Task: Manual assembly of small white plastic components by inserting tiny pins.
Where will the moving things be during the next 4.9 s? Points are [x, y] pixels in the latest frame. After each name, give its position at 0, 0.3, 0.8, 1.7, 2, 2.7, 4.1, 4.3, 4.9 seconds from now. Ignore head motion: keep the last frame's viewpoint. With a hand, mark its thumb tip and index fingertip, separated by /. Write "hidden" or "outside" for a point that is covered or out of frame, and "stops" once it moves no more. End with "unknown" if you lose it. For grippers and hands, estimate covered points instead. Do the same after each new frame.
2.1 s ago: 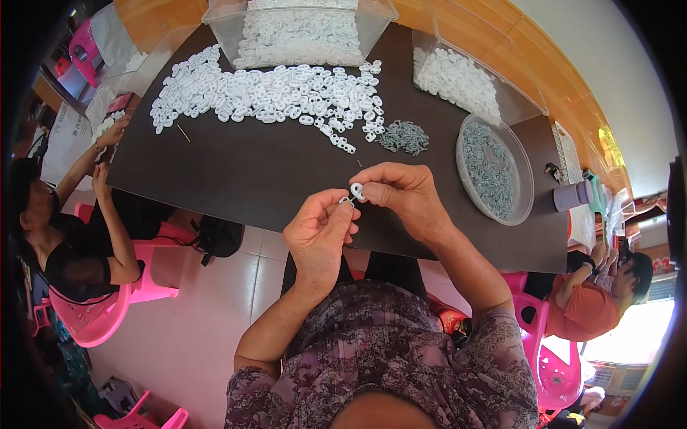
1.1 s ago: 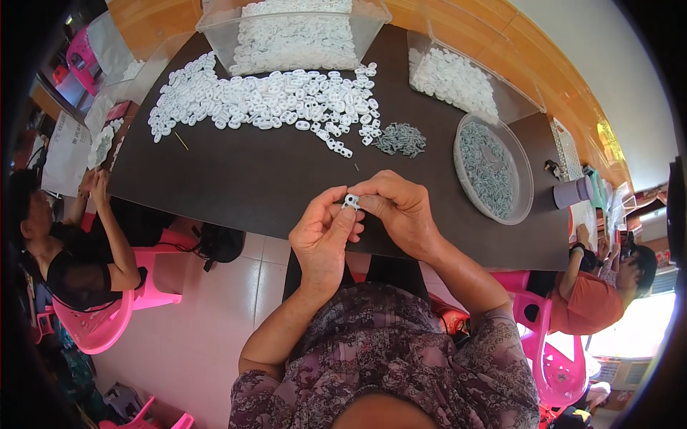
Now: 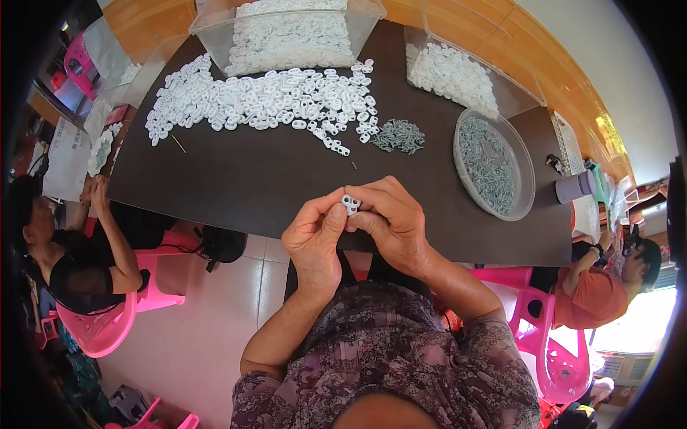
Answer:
small white plastic insert: [350, 209] [349, 210] [348, 213] [352, 232] [355, 226] hidden hidden hidden hidden
white oval plastic shell: [351, 203] [350, 204] [348, 208] [353, 229] [356, 222] hidden hidden hidden hidden
small white plastic insert: [343, 151] [343, 151] [343, 151] [343, 151] [343, 151] [343, 151] [338, 170] [324, 179] [332, 208]
tiny grey metal pin: [354, 165] [354, 165] [354, 165] [354, 165] [354, 165] [354, 165] [348, 170] [349, 175] [354, 196]
left hand: [339, 206]/[344, 192] [339, 208]/[340, 194] [338, 216]/[338, 201] [345, 239]/[346, 220] [344, 233]/[348, 216] [326, 162]/[332, 149] [333, 173]/[329, 164] [324, 187]/[321, 174] [330, 209]/[333, 206]
right hand: [360, 214]/[352, 188] [354, 221]/[351, 193] [350, 220]/[354, 195] [346, 236]/[357, 217] [350, 229]/[358, 213] [480, 48]/[481, 43] [358, 170]/[359, 162] [351, 171]/[353, 164] [353, 197]/[352, 188]

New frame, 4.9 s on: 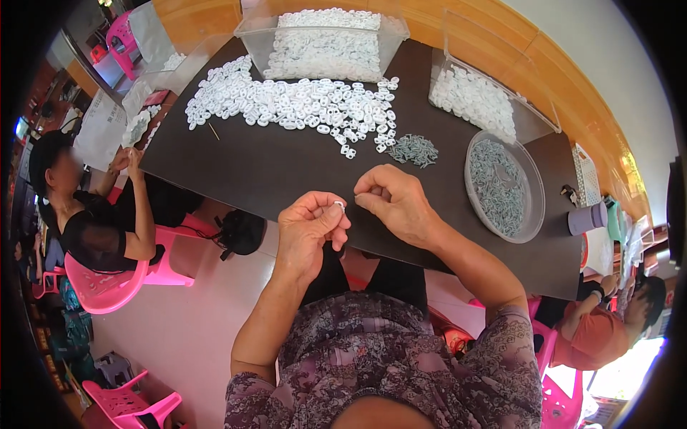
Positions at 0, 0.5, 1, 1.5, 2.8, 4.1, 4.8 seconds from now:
small white plastic insert: [340, 205] [348, 215] [353, 219] [358, 222] [352, 195] [349, 198] [348, 191]
tiny grey metal pin: [363, 197] [362, 217] [361, 221] [364, 224] [359, 195] [357, 197] [354, 191]
white oval plastic shell: hidden hidden hidden hidden hidden [368, 125] [366, 192]
left hand: [338, 205]/[342, 204] [351, 217]/[352, 208] [354, 220]/[356, 216] [360, 224]/[361, 220] [352, 197]/[356, 195] [352, 202]/[355, 197] [348, 194]/[351, 191]
right hand: [362, 199]/[362, 191] [371, 221]/[369, 212] [371, 223]/[370, 211] [373, 227]/[371, 215] [375, 183]/[374, 179] [375, 127]/[373, 124] [371, 198]/[364, 185]

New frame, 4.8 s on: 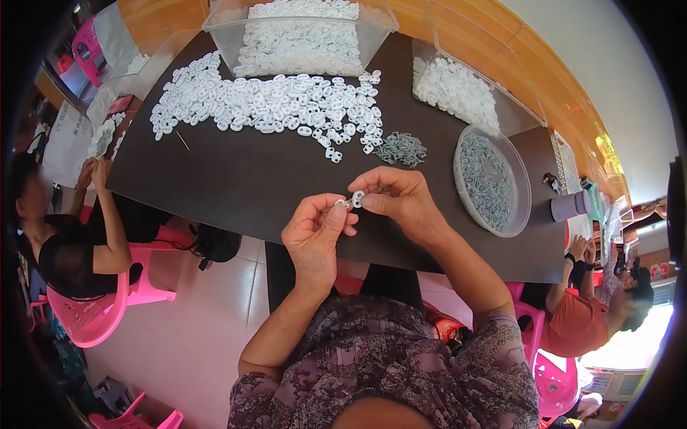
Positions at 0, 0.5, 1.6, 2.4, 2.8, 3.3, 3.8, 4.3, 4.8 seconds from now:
small white plastic insert: [342, 203] [344, 210] [343, 214] [351, 216] [354, 221] [352, 224] [349, 229] [348, 235] [346, 240]
white oval plastic shell: [357, 198] [359, 203] [352, 208] [353, 211] [355, 215] [352, 220] [348, 223] [348, 229] [346, 235]
left hand: [340, 204]/[342, 200] [342, 213]/[345, 204] [347, 219]/[346, 205] [343, 216]/[344, 199] [347, 218]/[346, 201] [345, 224]/[345, 209] [339, 226]/[338, 208] [336, 233]/[341, 219] [336, 239]/[338, 227]
right hand: [363, 205]/[355, 191] [366, 200]/[359, 191] [362, 208]/[356, 201] [359, 225]/[357, 204] [360, 230]/[358, 206] [358, 228]/[356, 207] [352, 238]/[356, 216] [345, 240]/[354, 220] [341, 245]/[352, 224]

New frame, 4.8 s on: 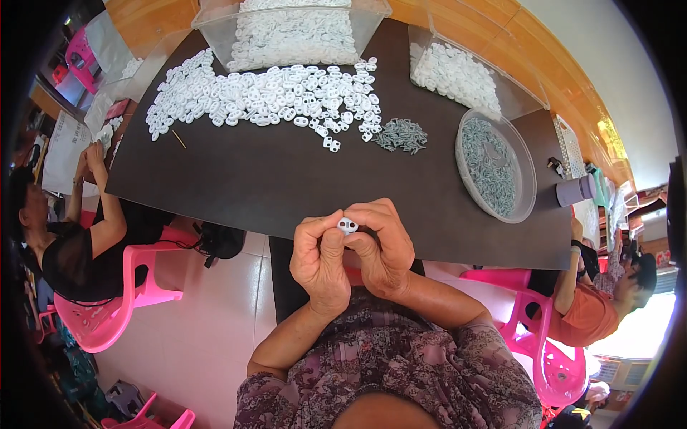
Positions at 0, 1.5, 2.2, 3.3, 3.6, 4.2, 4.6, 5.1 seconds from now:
small white plastic insert: [335, 146] hidden [340, 172] [344, 188] [345, 191] [290, 154] [251, 154] [208, 144]
tiny grey metal pin: hidden hidden hidden hidden hidden hidden [375, 147] [248, 148]
left hand: [336, 229]/[338, 217] [331, 154]/[332, 150] [339, 177]/[338, 168] unknown
right hand: [342, 235]/[352, 213] [485, 37]/[482, 30] [398, 145]/[395, 141] [388, 149]/[392, 150] [386, 146]/[393, 149] [387, 149]/[388, 149] [390, 149]/[388, 143] [302, 145]/[298, 141]

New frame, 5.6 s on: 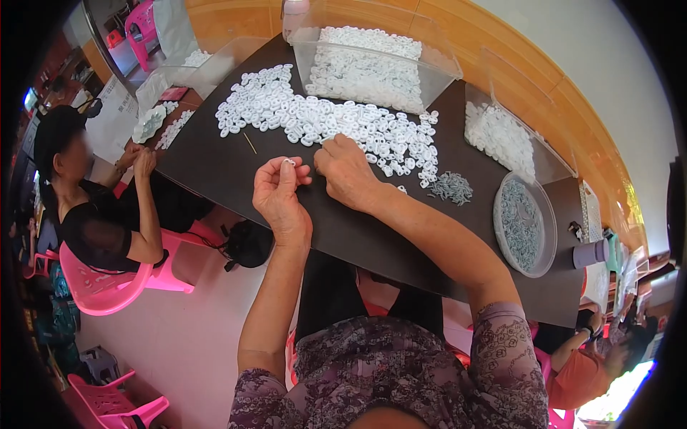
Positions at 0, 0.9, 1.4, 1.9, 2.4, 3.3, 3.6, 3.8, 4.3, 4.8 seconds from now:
small white plastic insert: [289, 161] [391, 242] [400, 254] [400, 258] [398, 258] [398, 254] [397, 246] [394, 237] stops
tiny grey metal pin: [349, 190] [412, 235] [411, 254] [410, 260] [407, 260] [406, 255] [404, 245] [403, 238] stops
left hand: [286, 161]/[286, 160] [388, 240]/[392, 239] [401, 256]/[403, 247] [401, 259]/[402, 256] [399, 260]/[400, 259] [401, 255]/[400, 255] [397, 244]/[399, 245] [393, 236]/[396, 236] stops
right hand: [325, 168]/[323, 167] [416, 241]/[414, 233] [415, 257]/[415, 246] [413, 261]/[412, 250] [411, 262]/[411, 253] [408, 256]/[406, 250] [406, 247]/[405, 242] [418, 224]/[414, 218] [384, 158]/[386, 154] [371, 166]/[372, 159]

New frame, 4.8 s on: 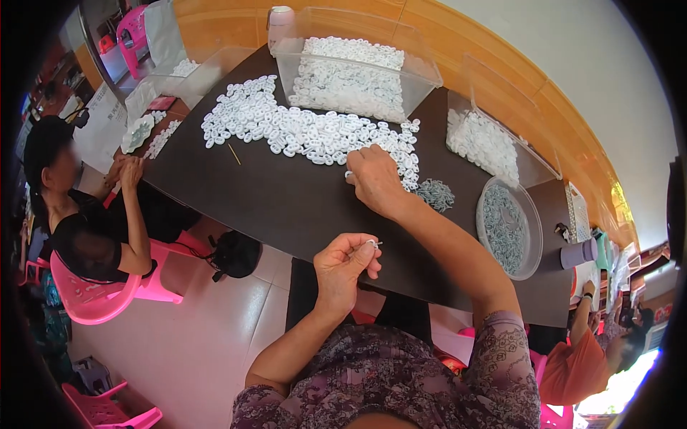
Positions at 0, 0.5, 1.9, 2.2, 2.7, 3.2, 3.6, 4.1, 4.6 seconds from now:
white oval plastic shell: [349, 175] [386, 219] [379, 247] [382, 252] [388, 248] [388, 249] [387, 249] stops
left hand: [370, 242]/[374, 240] [368, 240]/[372, 235] [363, 245]/[365, 237] [363, 245]/[365, 236] [375, 255]/[374, 242] stops
right hand: [352, 175]/[354, 168] [390, 219]/[388, 214] [388, 248]/[380, 244] [390, 250]/[386, 241] [395, 248]/[390, 238] [394, 247]/[389, 239] [394, 247]/[389, 241] stops

